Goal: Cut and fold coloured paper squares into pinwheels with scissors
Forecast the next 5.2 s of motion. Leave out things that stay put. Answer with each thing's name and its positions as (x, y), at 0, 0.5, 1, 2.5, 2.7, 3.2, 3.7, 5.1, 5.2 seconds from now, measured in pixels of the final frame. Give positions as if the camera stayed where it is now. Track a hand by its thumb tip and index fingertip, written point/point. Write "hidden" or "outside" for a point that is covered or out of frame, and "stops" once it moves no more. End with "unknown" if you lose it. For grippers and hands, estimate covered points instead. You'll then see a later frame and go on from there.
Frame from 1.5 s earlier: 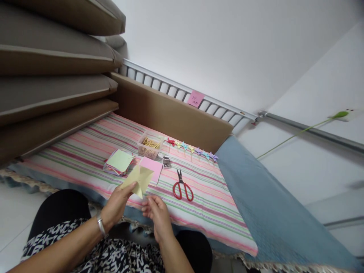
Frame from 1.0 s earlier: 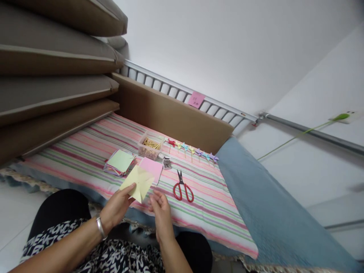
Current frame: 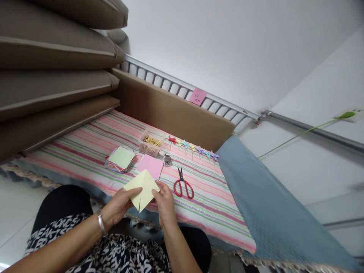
yellow paper square for pinwheel: (142, 188) (142, 192) (142, 189) (145, 197) (146, 202) (146, 203) (147, 193) stops
left hand: (143, 188)/(146, 183) (143, 189)/(146, 190) (143, 188)/(146, 186) (146, 198)/(147, 198) (143, 204)/(146, 204) (142, 196)/(145, 194) (146, 193)/(151, 191) (146, 198)/(145, 199) (146, 199)/(144, 201)
right hand: (153, 189)/(156, 182) (153, 191)/(153, 181) (150, 205)/(141, 202) (149, 198)/(152, 184) (147, 202)/(146, 185) (147, 204)/(145, 189) (149, 192)/(152, 182) (148, 201)/(145, 202) (148, 202)/(145, 202)

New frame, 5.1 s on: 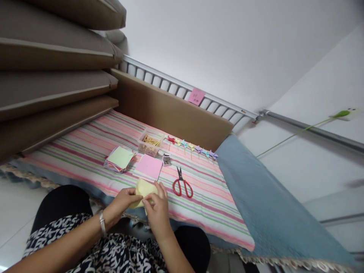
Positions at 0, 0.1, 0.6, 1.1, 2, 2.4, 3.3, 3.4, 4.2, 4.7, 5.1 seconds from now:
yellow paper square for pinwheel: (144, 193) (144, 193) (143, 194) (141, 197) (145, 208) (148, 197) (139, 190) (140, 191) (140, 195) (141, 198) (144, 203)
left hand: (144, 197)/(144, 198) (145, 198)/(143, 200) (144, 200)/(144, 200) (142, 202)/(141, 203) (140, 211)/(143, 211) (144, 196)/(148, 190) (139, 189)/(139, 191) (140, 190)/(140, 191) (145, 196)/(145, 197) (141, 200)/(143, 199) (143, 206)/(144, 207)
right hand: (147, 200)/(144, 201) (147, 200)/(144, 201) (147, 201)/(144, 201) (146, 203)/(146, 192) (146, 210)/(140, 189) (149, 196)/(152, 181) (152, 205)/(147, 199) (151, 205)/(145, 203) (148, 198)/(145, 198) (148, 200)/(147, 188) (149, 205)/(142, 190)

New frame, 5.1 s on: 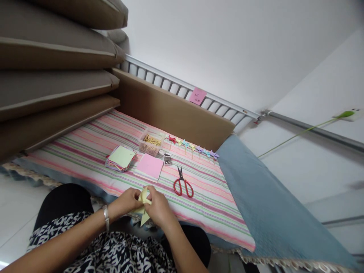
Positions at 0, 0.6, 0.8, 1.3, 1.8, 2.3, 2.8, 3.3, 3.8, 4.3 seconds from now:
yellow paper square for pinwheel: (145, 202) (148, 196) (147, 196) (139, 190) (140, 190) (139, 190) (139, 192) (142, 195) stops
left hand: (144, 205)/(145, 206) (148, 196)/(149, 193) (148, 196)/(150, 192) (140, 188)/(140, 189) (140, 189)/(140, 188) (140, 189)/(140, 188) (139, 191)/(138, 190) (144, 196)/(144, 195) (146, 197)/(145, 196) (146, 198)/(148, 197)
right hand: (150, 204)/(143, 189) (149, 195)/(152, 185) (148, 196)/(151, 186) (148, 200)/(151, 187) (150, 199)/(149, 188) (149, 207)/(144, 196) (148, 203)/(143, 199) (146, 201)/(145, 201) (150, 200)/(146, 200) (150, 199)/(147, 200)

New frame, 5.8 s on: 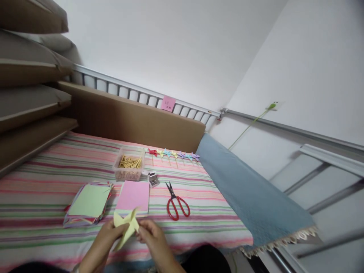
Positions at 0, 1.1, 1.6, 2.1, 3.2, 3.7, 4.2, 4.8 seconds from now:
yellow paper square for pinwheel: (129, 225) hidden hidden (133, 193) (128, 191) stops
right hand: (140, 229)/(136, 227) (155, 178)/(155, 179) (154, 177)/(154, 179) (156, 179)/(154, 180) (133, 195)/(130, 195) stops

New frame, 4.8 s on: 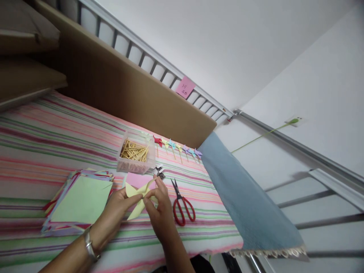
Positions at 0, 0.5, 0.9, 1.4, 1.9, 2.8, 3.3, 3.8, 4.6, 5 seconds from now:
left hand: (145, 193)/(148, 189) (144, 195)/(143, 195) stops

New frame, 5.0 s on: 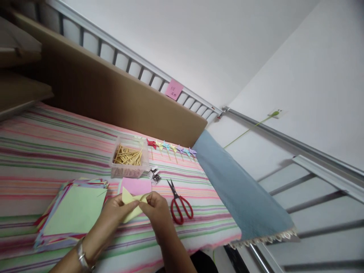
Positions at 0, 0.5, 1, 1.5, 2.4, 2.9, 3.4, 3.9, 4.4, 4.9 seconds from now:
yellow paper square for pinwheel: (136, 202) (136, 203) (137, 203) (138, 205) (140, 209) (137, 209) (141, 212) (135, 206) stops
thin wooden stick: hidden hidden hidden hidden hidden (146, 179) (149, 200) (142, 199) stops
left hand: (140, 199)/(140, 197) (141, 201)/(141, 198) (141, 201)/(143, 195) (143, 203)/(141, 202) (144, 209)/(146, 208) (138, 208)/(136, 210) (138, 208)/(139, 211) (130, 203)/(134, 205) stops
right hand: (140, 203)/(145, 204) (140, 207)/(142, 204) (141, 204)/(145, 204) (145, 196)/(145, 204) (123, 158)/(124, 155) (148, 170)/(147, 169) (148, 202)/(149, 201) (142, 200)/(143, 203) (141, 202)/(143, 202) (138, 204)/(142, 202)

